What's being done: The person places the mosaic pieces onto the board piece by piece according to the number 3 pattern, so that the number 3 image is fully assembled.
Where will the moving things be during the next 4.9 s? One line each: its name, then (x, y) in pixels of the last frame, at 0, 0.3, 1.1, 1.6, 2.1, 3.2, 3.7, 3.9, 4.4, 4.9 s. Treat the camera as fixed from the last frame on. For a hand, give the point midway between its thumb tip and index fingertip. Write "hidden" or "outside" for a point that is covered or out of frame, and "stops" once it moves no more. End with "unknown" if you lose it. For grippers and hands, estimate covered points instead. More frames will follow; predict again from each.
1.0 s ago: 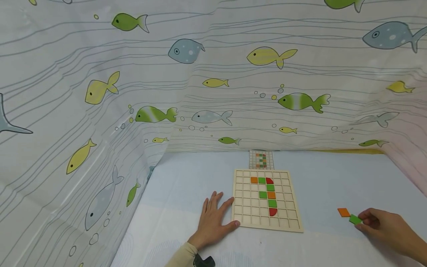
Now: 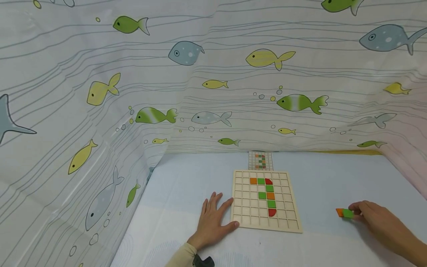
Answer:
green square mosaic tile: (348, 214) (333, 213) (307, 205) (296, 205) (282, 206) (264, 212) stops
right hand: (347, 215) (332, 213) (309, 207) (296, 206) (282, 208) (263, 214) stops

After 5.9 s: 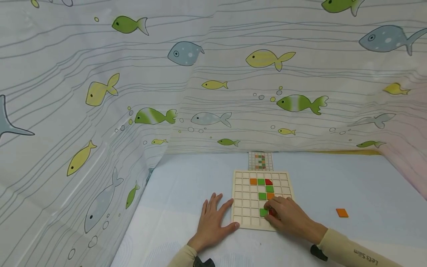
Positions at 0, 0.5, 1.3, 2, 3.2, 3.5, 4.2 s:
orange square mosaic tile: (342, 213) (342, 213) (342, 213) (342, 213) (342, 214) (340, 212) (322, 204)
right hand: (262, 214) (268, 210) (322, 205) (345, 221) (344, 218) (342, 216) (323, 207)

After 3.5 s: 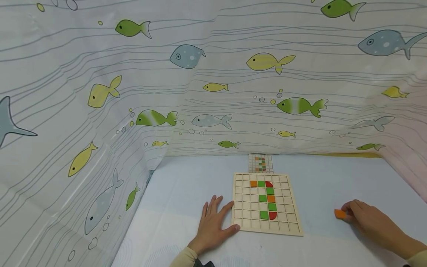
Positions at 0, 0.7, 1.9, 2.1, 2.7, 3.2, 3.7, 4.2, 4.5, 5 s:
orange square mosaic tile: (340, 214) (322, 206) (279, 200) (274, 200) (265, 206) (258, 212) (256, 213) stops
right hand: (342, 218) (324, 209) (279, 203) (275, 202) (265, 208) (257, 213) (255, 215) stops

